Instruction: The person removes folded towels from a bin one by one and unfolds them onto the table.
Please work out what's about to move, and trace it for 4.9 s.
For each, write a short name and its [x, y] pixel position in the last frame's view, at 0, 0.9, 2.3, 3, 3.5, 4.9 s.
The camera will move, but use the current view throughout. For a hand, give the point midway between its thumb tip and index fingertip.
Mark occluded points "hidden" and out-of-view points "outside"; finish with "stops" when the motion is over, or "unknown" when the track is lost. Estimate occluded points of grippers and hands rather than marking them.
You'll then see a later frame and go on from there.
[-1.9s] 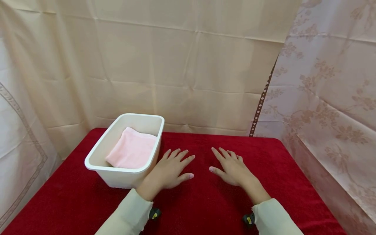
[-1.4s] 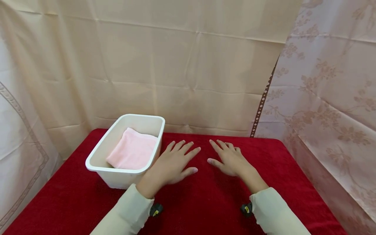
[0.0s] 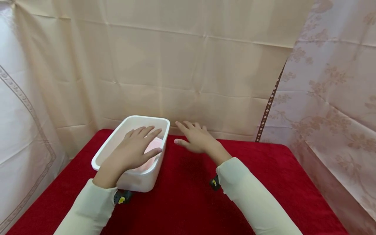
left hand: [161, 140] [117, 133] [106, 144] stops
right hand: [176, 133] [149, 135] [128, 152] [125, 157] [124, 159] [127, 163]

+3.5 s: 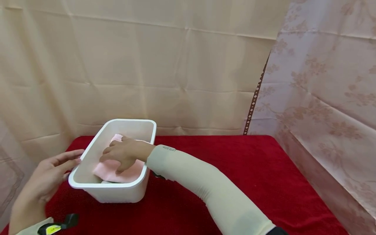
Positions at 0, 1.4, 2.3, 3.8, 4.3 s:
right hand: [109, 167] [113, 171] [120, 166] [120, 164] [119, 161]

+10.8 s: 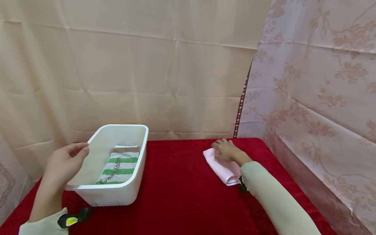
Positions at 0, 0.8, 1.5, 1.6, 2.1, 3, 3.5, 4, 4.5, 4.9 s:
pink towel: [226, 164] [226, 164] [226, 164] [226, 164] [226, 164] [230, 162] [230, 162] [231, 156] [231, 165] [231, 165]
left hand: [90, 147] [163, 142] [201, 158] [203, 158] [214, 161] [220, 164] [220, 166] [218, 160] [217, 169] [218, 171]
right hand: [214, 152] [223, 149] [235, 152] [237, 152] [243, 158] [243, 158] [246, 159] [248, 152] [249, 168] [249, 166]

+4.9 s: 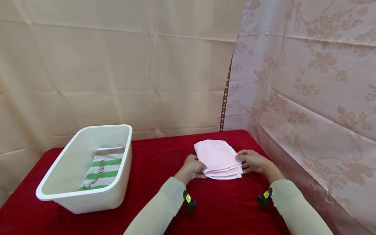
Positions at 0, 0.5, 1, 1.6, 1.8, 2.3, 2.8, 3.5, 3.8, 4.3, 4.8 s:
left hand: [205, 165] [205, 164] [198, 154] [208, 143] [212, 143] [216, 145] [217, 143] [214, 144] [215, 141] [209, 143] [195, 146]

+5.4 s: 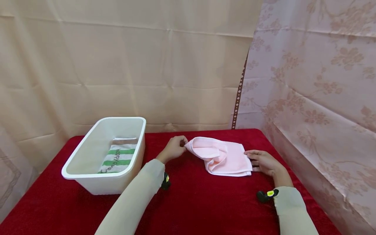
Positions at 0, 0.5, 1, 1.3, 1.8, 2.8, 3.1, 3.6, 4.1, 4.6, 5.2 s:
pink towel: [222, 157] [218, 157] [215, 158] stops
left hand: [187, 147] [181, 147] [190, 146] [191, 147] [183, 144] [177, 143] [189, 140] [196, 140] [190, 145] [189, 148] [188, 151]

